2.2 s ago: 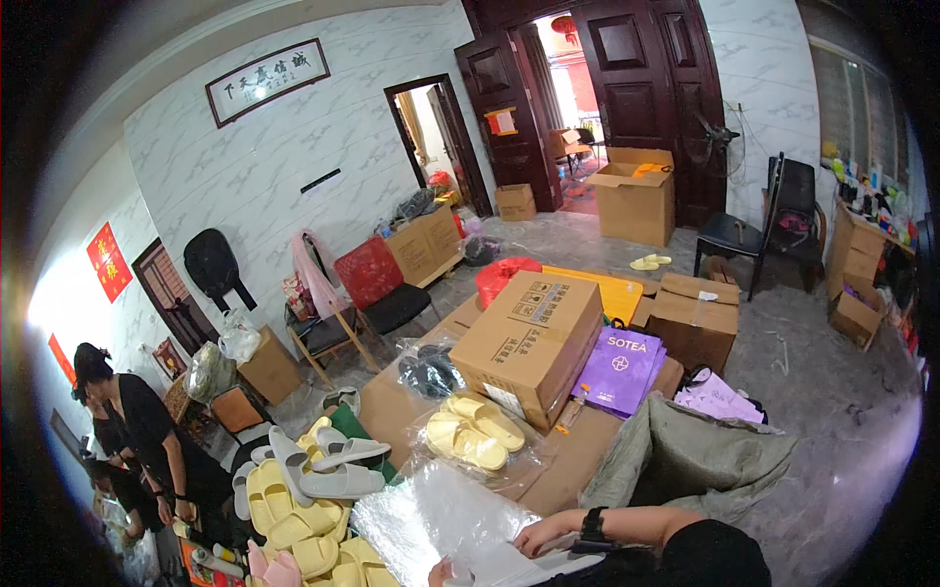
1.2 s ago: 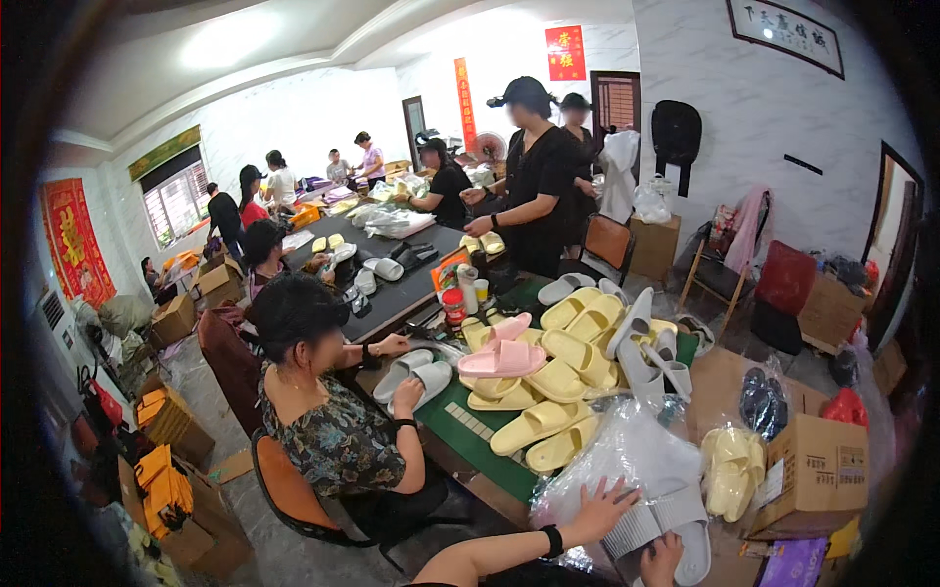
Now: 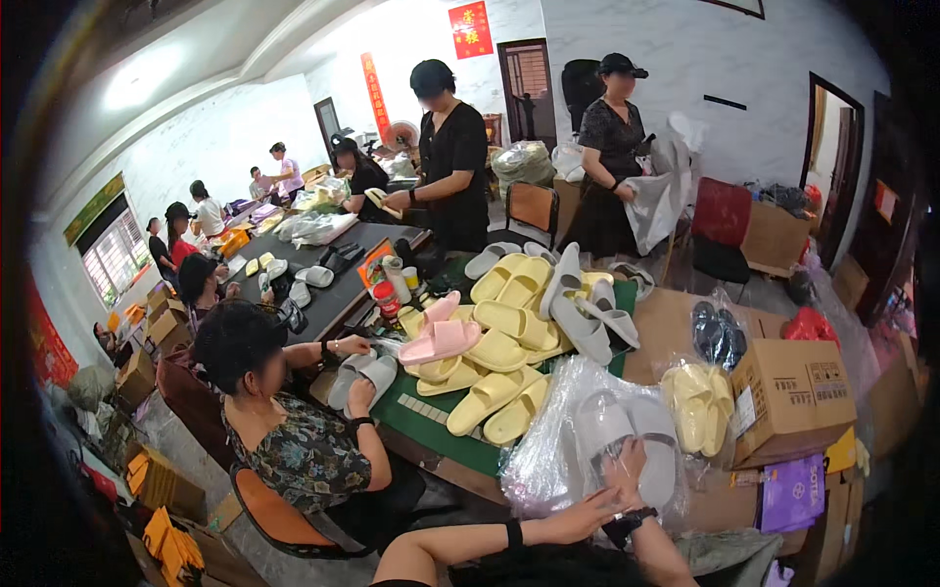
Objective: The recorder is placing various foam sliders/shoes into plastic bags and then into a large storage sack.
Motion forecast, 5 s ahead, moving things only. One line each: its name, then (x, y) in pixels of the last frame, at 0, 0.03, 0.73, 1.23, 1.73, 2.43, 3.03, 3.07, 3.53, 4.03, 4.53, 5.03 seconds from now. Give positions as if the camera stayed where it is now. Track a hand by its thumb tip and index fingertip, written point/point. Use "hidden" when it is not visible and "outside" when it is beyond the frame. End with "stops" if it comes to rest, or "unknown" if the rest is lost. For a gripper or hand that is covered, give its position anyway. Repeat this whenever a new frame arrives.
pair of grey foam slippers: (624, 437) (621, 439) (630, 447) (634, 428) (712, 395) (695, 379) (695, 379) (695, 379) (695, 379) (695, 379) (714, 389) (699, 395)
clear plastic bag: (602, 433) (599, 434) (620, 444) (630, 431) (707, 402) (694, 388) (694, 388) (694, 388) (694, 388) (694, 388) (711, 392) (697, 397)
pair of yellow foam slippers: (501, 404) (501, 404) (501, 404) (501, 404) (501, 404) (501, 404) (501, 404) (501, 404) (471, 414) (498, 404) (504, 403) (494, 392)
left hand: (605, 520)/(628, 503) (603, 518)/(625, 500) (585, 500)/(599, 490) (597, 511)/(609, 474) (554, 523)/(565, 505) (566, 520)/(577, 504) (535, 440)/(538, 431) (531, 436)/(535, 426) (523, 413)/(519, 415) (517, 405)/(521, 407) (498, 387)/(507, 396) (486, 413)/(473, 395)
right hand: (612, 457)/(631, 439) (610, 460)/(630, 438) (607, 512)/(624, 467) (650, 478)/(649, 446) (697, 437)/(702, 418) (588, 507)/(584, 496) (566, 512)/(571, 498) (565, 512)/(569, 497) (565, 520)/(573, 506) (587, 479)/(600, 455) (702, 353)/(726, 352) (706, 354)/(724, 357)

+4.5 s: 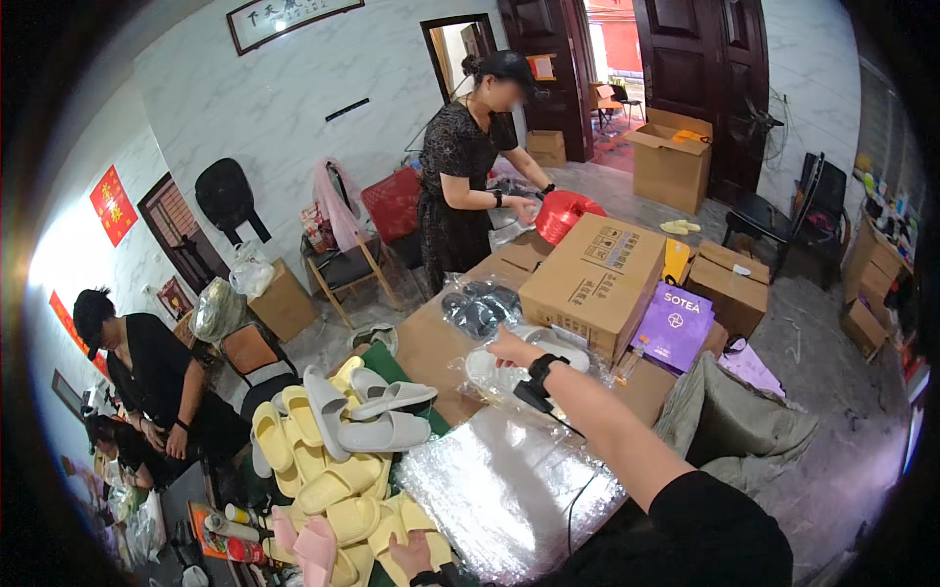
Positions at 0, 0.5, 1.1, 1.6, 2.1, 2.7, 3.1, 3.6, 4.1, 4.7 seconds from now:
pair of yellow foam slippers: (408, 539) (394, 545) (419, 526) (506, 495) (506, 497) (516, 487) (507, 500) (602, 547) (608, 544) (588, 522)
left hand: (389, 535)/(403, 531) (411, 563)/(387, 562) (411, 553)/(415, 547) (496, 502)/(501, 494) (544, 552)/(531, 538) (547, 555)/(548, 538) (540, 551)/(525, 537) (537, 543)/(526, 522) (514, 544)/(515, 521) (510, 533)/(508, 525)
right hand: (488, 350)/(504, 324) (490, 341)/(505, 324) (549, 541)/(539, 534) (544, 500)/(536, 476) (538, 489)/(542, 479) (529, 503)/(523, 490) (517, 498)/(507, 487) (614, 543)/(591, 544) (621, 539)/(600, 537) (608, 502)/(593, 506)

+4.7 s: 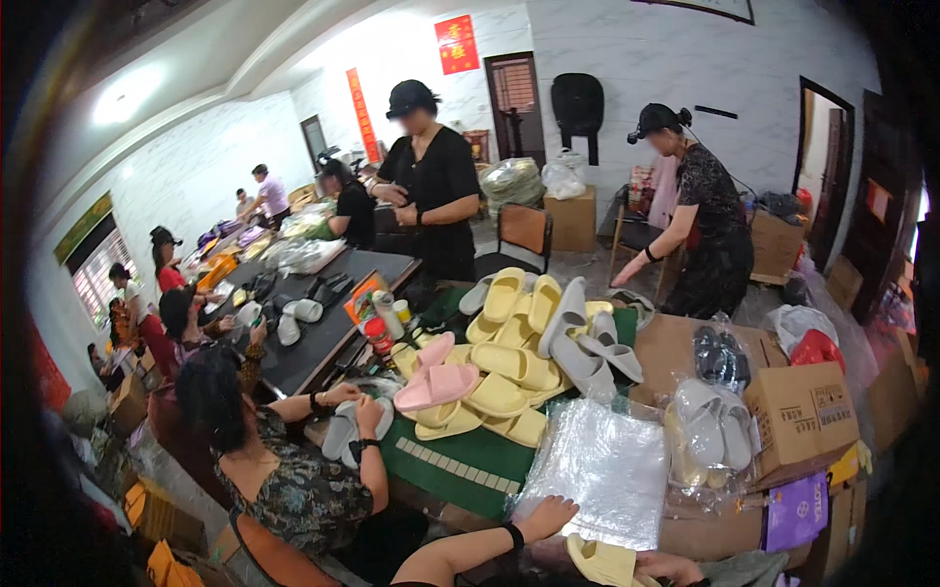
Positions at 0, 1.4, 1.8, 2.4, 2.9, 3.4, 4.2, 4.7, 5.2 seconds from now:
pair of yellow foam slippers: (609, 564) (604, 554) (613, 531) (612, 480) (600, 482) (594, 470) (732, 530) outside outside
clear plastic bag: (599, 470) (599, 466) (597, 468) (604, 473) (605, 480) (598, 480) (728, 544) outside hidden
green woven storage sack: (742, 569) (742, 569) (742, 569) (742, 569) (742, 569) (742, 569) (742, 569) outside outside
left hand: (563, 515)/(570, 509) (568, 509)/(577, 491) (570, 508)/(583, 485) (571, 522)/(594, 512) (542, 513)/(559, 497) (565, 512)/(585, 490) (658, 584)/(684, 559) outside outside
right hand: (635, 568)/(621, 560) (625, 557)/(615, 540) (614, 541)/(621, 534) (598, 502)/(615, 497) (586, 497)/(598, 493) (579, 516)/(601, 485) outside outside (711, 536)/(717, 525)

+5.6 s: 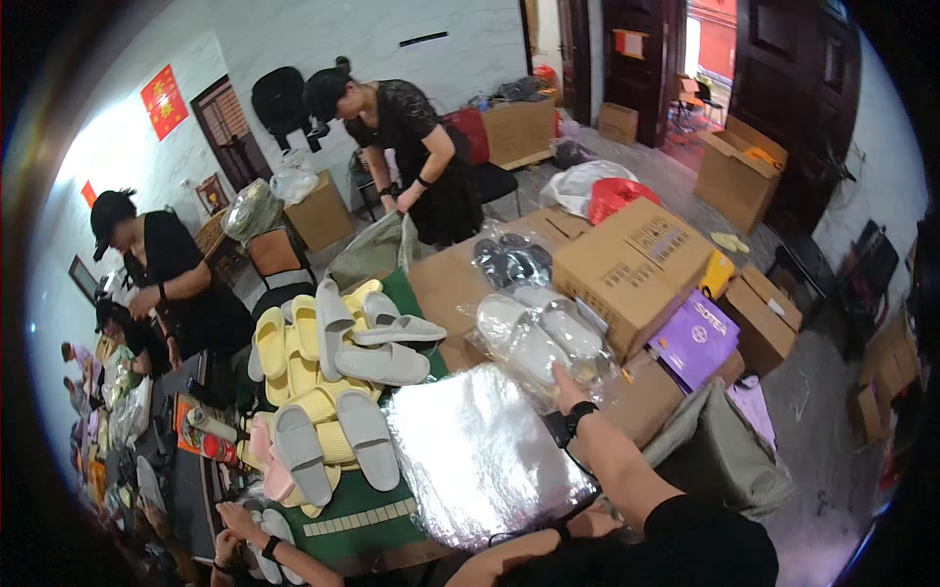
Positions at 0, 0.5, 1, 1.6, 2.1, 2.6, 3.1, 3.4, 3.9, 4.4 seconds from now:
pair of grey foam slippers: (538, 332) (547, 323) (537, 300) (766, 294) (782, 454) (684, 505) hidden hidden hidden hidden
clear plastic bag: (540, 339) (551, 330) (540, 306) (778, 305) (781, 463) (686, 510) hidden hidden hidden hidden
bagged pair of yellow slippers: (543, 367) (525, 354) (532, 339) (668, 330) (731, 475) (714, 493) (652, 496) hidden hidden hidden
bagged pair of yellow slippers: hidden hidden (524, 358) (586, 422) (709, 492) hidden hidden hidden hidden hidden
green woven storage sack: (712, 455) (711, 452) (719, 458) (721, 488) (681, 488) (721, 487) (715, 478) (715, 469) (701, 477) (701, 477)
left hand: (616, 526)/(627, 523) (493, 542)/(504, 542) (607, 515)/(611, 514) (604, 522)/(614, 519) (596, 521)/(613, 522) (604, 536)/(618, 536) (599, 525)/(612, 523) (572, 521)/(590, 506) (431, 517)/(419, 502) (314, 444)/(324, 443)
right hand: (553, 360)/(561, 364) (566, 361)/(563, 368) (545, 371)/(555, 346) (744, 410)/(704, 405) (758, 525)/(747, 512) (695, 521)/(710, 505) (645, 535)/(646, 535) (609, 503)/(605, 498) (507, 517)/(495, 506) (510, 507)/(506, 493)

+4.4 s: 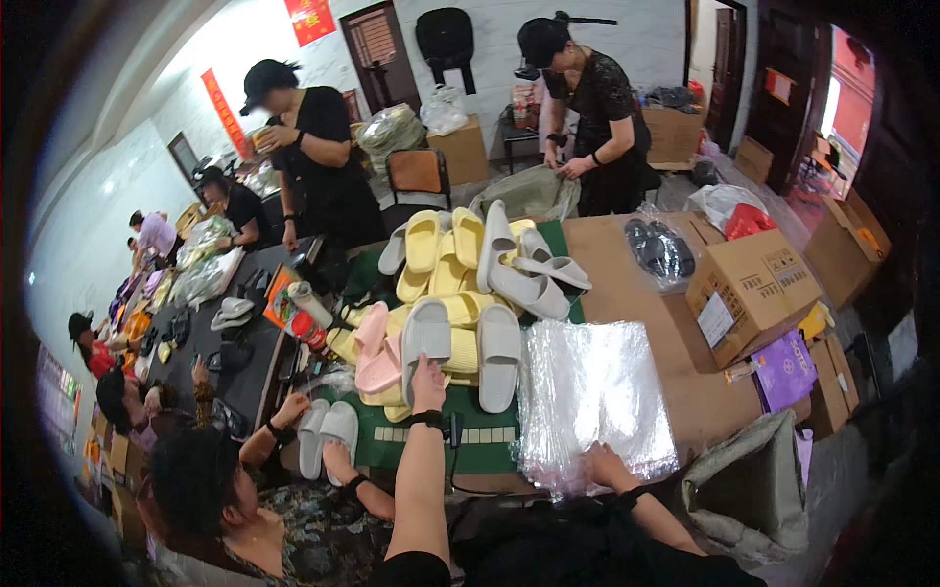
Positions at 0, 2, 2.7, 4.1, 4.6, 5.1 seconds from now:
pair of grey foam slippers: (461, 354) (610, 389) (666, 484) (662, 449) (666, 439) (637, 407)
left hand: (421, 355)/(430, 357) (586, 481)/(597, 469) (588, 455)/(598, 430) (599, 429)/(620, 397) (600, 458)/(626, 417) (618, 455)/(650, 426)
right hand: (581, 469)/(581, 456) (611, 403)/(615, 390) (683, 494)/(671, 484) (669, 462)/(670, 458) (656, 455)/(657, 452) (629, 433)/(637, 420)

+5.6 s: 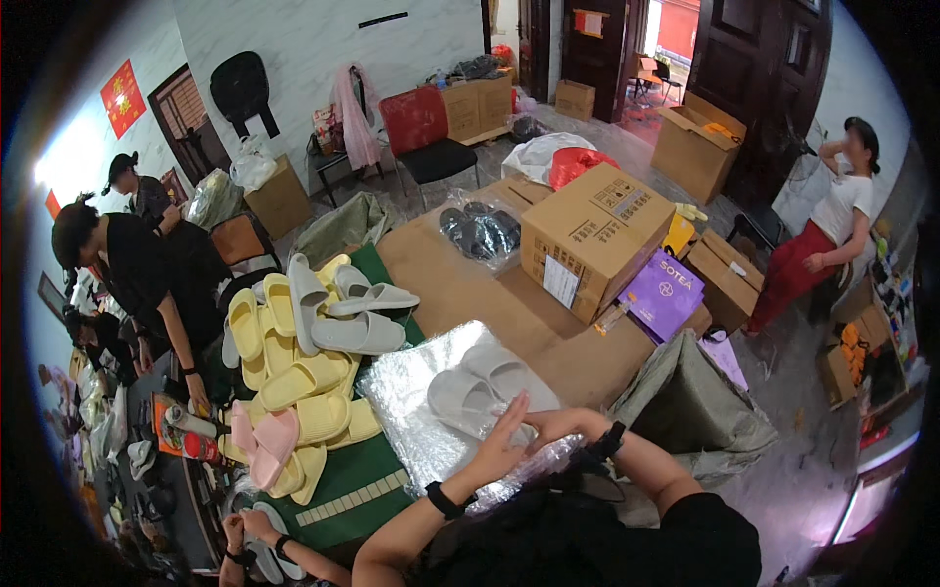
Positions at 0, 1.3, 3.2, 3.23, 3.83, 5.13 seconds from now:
pair of grey foam slippers: (489, 396) (502, 315) stops
clear plastic bag: (470, 399) (509, 325) stops
pair of pink foam slippers: (264, 442) (266, 443) (432, 422) (432, 420) (476, 403) (472, 405)
left hand: (518, 448)/(524, 397) (295, 441)/(269, 450) (480, 489)/(482, 473) (480, 488)/(481, 471) (486, 486)/(490, 465) (499, 480)/(504, 463)
right hand: (519, 448)/(497, 418) (497, 472)/(490, 458) (462, 437)/(461, 412) (462, 436)/(461, 411) (515, 393)/(515, 375) (497, 414)/(491, 409)

